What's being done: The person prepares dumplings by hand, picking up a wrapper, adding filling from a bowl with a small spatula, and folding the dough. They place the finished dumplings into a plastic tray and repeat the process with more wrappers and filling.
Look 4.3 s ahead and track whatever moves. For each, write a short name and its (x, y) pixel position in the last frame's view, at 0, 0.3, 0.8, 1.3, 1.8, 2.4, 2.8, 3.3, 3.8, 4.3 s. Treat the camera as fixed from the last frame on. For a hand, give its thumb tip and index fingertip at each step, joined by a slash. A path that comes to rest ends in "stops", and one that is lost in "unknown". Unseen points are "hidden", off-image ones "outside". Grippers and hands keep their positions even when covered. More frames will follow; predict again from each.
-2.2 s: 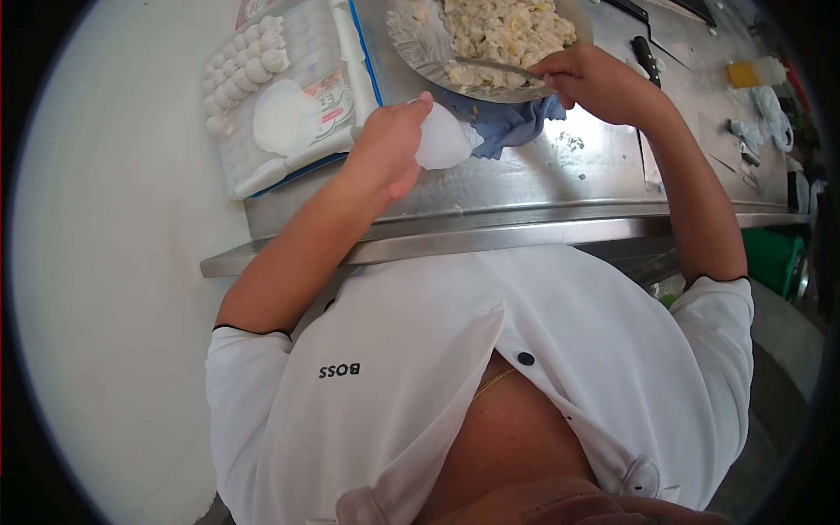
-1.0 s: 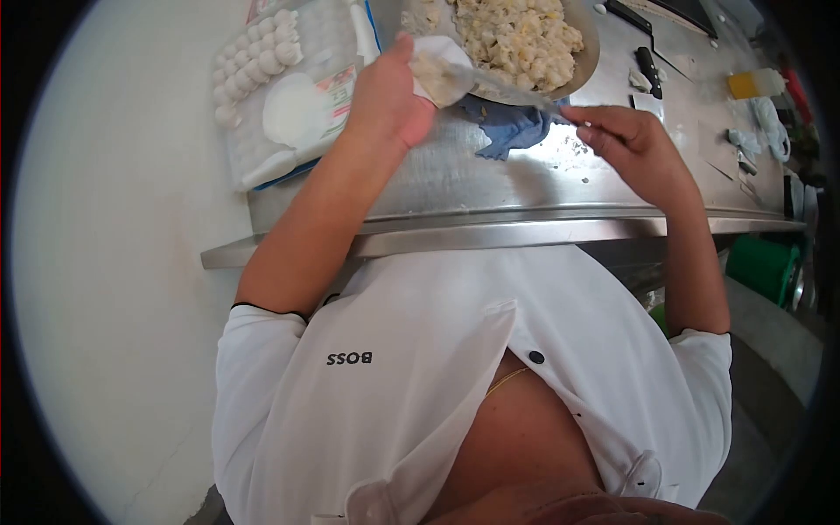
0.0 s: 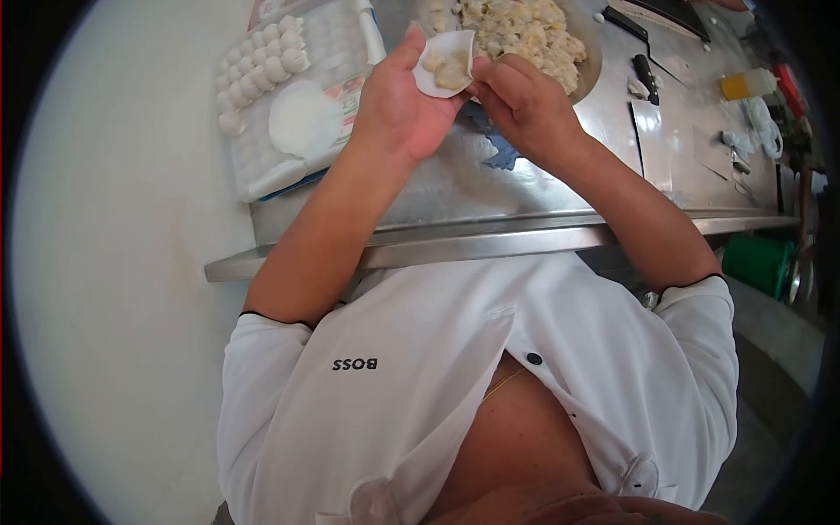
white dumpling wrapper: (445, 64) (458, 54) (460, 51) (454, 57) (459, 64) (464, 70) (470, 79) (474, 81) (478, 80) (481, 83)
left hand: (419, 28)/(453, 27) (452, 35)/(471, 33) (490, 62)/(474, 37) (469, 52)/(459, 35) (475, 59)/(469, 45) (474, 62)/(476, 57) (479, 71)/(488, 69) stops
right hand: (476, 91)/(480, 74) (495, 72)/(493, 72) (497, 70)/(498, 71) (491, 69)/(494, 69) (493, 74)/(491, 76) (494, 74)/(492, 77) (491, 77)/(488, 74) (493, 77)/(491, 78) stops

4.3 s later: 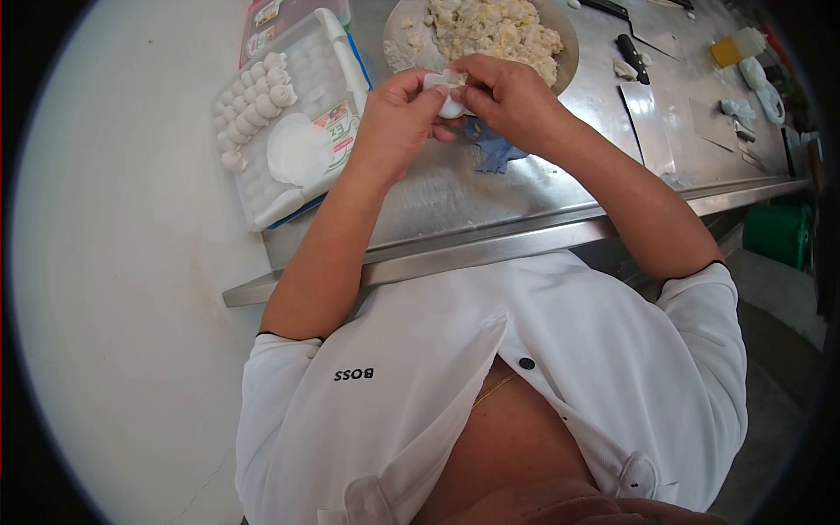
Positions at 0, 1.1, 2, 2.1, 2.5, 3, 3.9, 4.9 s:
white dumpling wrapper: (449, 94) (451, 98) (450, 94) (441, 88) (442, 77) (442, 84) (427, 83) (282, 54)
left hand: (445, 83)/(453, 80) (446, 80)/(449, 81) (428, 71)/(460, 78) (423, 67)/(449, 68) (445, 72)/(439, 50) (427, 66)/(440, 70) (416, 65)/(431, 70) (264, 49)/(265, 51)
right hand: (462, 84)/(462, 82) (463, 85)/(466, 86) (469, 81)/(454, 82) (471, 73)/(449, 69) (460, 67)/(460, 80) (461, 66)/(456, 76) (444, 100)/(431, 67) (288, 45)/(297, 41)

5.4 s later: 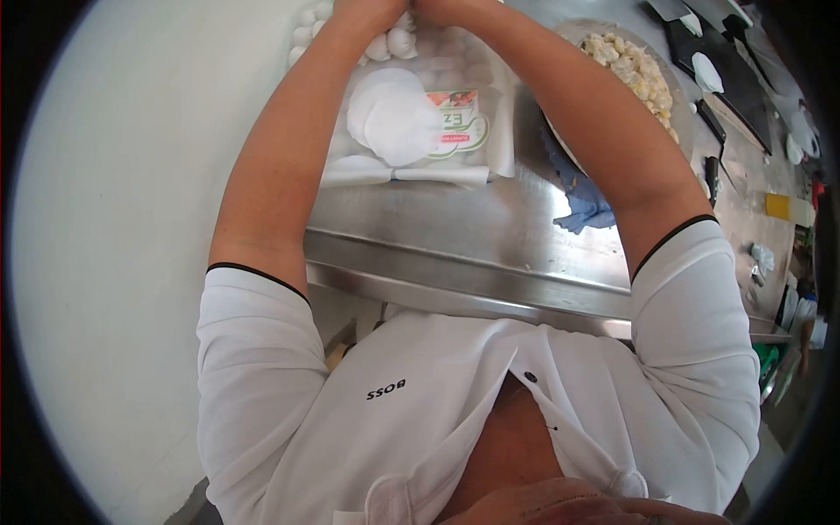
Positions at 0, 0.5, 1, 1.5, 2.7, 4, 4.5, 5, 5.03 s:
small metal spatula with black handle: hidden hidden (678, 284) (678, 284) hidden hidden (647, 196) (660, 209) (664, 211)
white dumpling wrapper: (408, 17) (415, 8) outside stops
white dumpling wrapper: hidden hidden (396, 128) (400, 133) (564, 217) (564, 213) (554, 208) (547, 202) (549, 203)
left hand: outside (375, 113)/(353, 116) (382, 181)/(362, 160) (364, 162)/(356, 156) (588, 205)/(569, 195) (593, 200)/(565, 184) (579, 184)/(562, 190) (569, 175)/(552, 179) (568, 175)/(552, 183)
right hand: (419, 7)/(427, 6) (448, 2)/(460, 2) (613, 184)/(612, 167) (659, 207)/(671, 200) (635, 151)/(624, 135) (632, 145)/(620, 133) (637, 170)/(629, 164) (640, 174)/(628, 159) (642, 176)/(630, 161)

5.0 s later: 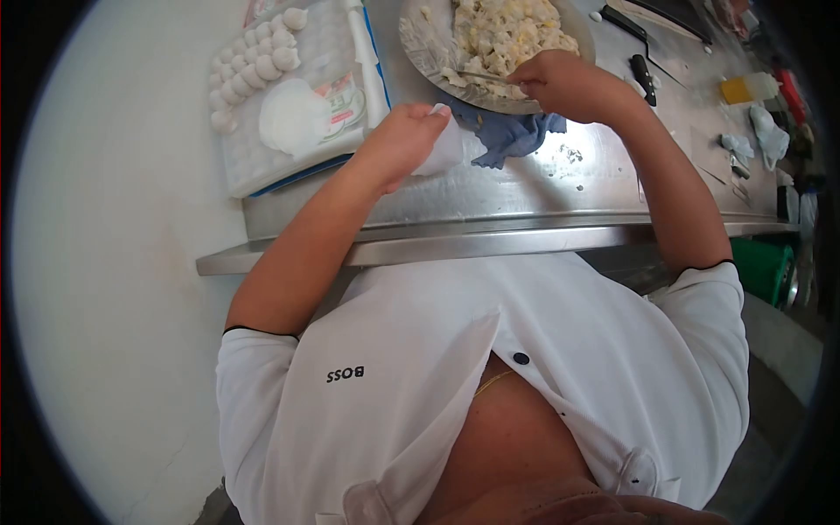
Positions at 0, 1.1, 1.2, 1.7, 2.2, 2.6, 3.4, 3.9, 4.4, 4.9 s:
small metal spatula with black handle: (503, 79) (521, 88) (522, 85) (528, 86) (501, 110) (502, 99) (494, 117) (506, 108) (525, 88) hidden
white dumpling wrapper: (442, 142) (440, 131) (440, 122) (443, 111) (450, 111) (449, 109) (448, 112) (444, 83) (435, 72) (441, 68)
left hand: (444, 108)/(443, 124) (426, 89)/(434, 107) (432, 83)/(433, 97) (417, 61)/(433, 81) (421, 58)/(436, 66) (422, 63)/(435, 66) (420, 58)/(435, 68) (415, 43)/(449, 45) (400, 34)/(428, 33) (402, 23)/(444, 24)
right hand: (523, 79)/(512, 73) (555, 98)/(542, 95) (557, 97)/(541, 96) (563, 102)/(546, 90) (539, 133)/(521, 116) (544, 128)/(525, 113) (544, 140)/(523, 120) (557, 146)/(540, 122) (571, 125)/(559, 108) (470, 102)/(480, 82)

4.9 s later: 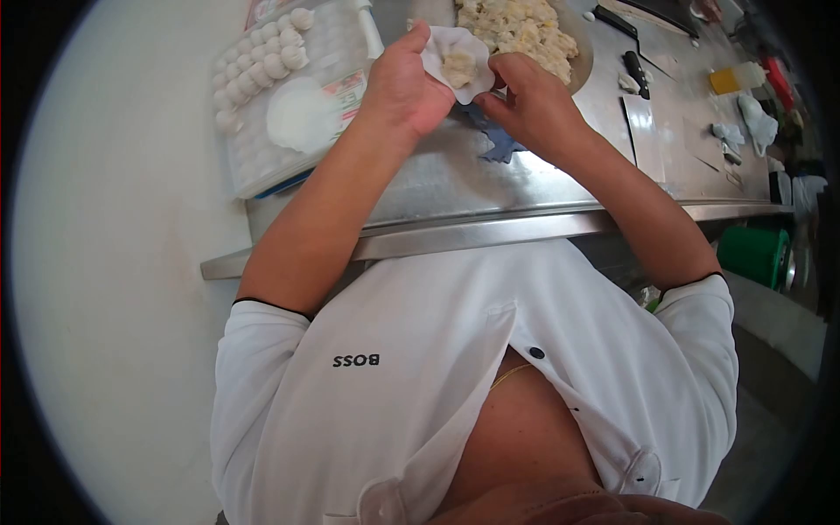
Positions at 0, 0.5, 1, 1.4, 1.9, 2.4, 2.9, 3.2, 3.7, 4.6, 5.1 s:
white dumpling wrapper: (457, 63) (461, 61) (467, 66) (468, 70) (470, 74) (476, 77) (482, 81) (481, 91) (485, 83) stops
left hand: (421, 19)/(458, 21) (443, 32)/(462, 34) (471, 51)/(473, 46) (473, 54)/(475, 53) (475, 59)/(478, 61) (481, 63)/(481, 67) (480, 65)/(484, 73) (484, 70)/(485, 84) (489, 70)/(490, 78) (482, 72)/(486, 75) (486, 71)/(486, 70)
right hand: (485, 95)/(494, 76) (492, 77)/(496, 71) (490, 76)/(492, 75) (493, 76)/(491, 74) (493, 79)/(492, 81) (499, 80)/(494, 78) (497, 83)/(497, 82) (494, 86)/(494, 86) (500, 80)/(498, 79) stops

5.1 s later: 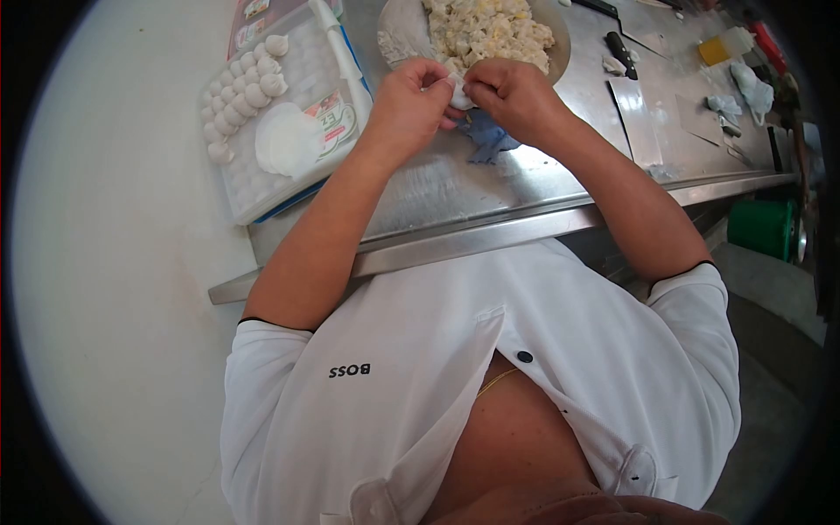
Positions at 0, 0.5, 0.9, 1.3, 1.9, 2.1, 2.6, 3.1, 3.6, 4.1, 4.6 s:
white dumpling wrapper: (458, 92) (460, 81) (449, 86) (453, 89) (453, 77) (452, 84) (452, 82) (438, 68) (425, 60) (282, 27) (286, 36)
left hand: (453, 76)/(455, 74) (438, 64)/(449, 72) (437, 62)/(460, 70) (446, 68)/(468, 77) (432, 51)/(450, 53) (442, 59)/(464, 72) (437, 57)/(456, 68) (424, 48)/(446, 57) (415, 34)/(429, 48) (265, 29)/(267, 39) (276, 42)/(271, 47)
right hand: (472, 84)/(473, 84) (472, 74)/(468, 77) (471, 75)/(460, 81) (463, 72)/(463, 85) (468, 64)/(466, 73) (466, 72)/(466, 81) (469, 62)/(464, 75) (465, 75)/(456, 52) (433, 69)/(424, 43) (280, 32)/(294, 27) (284, 42)/(295, 25)

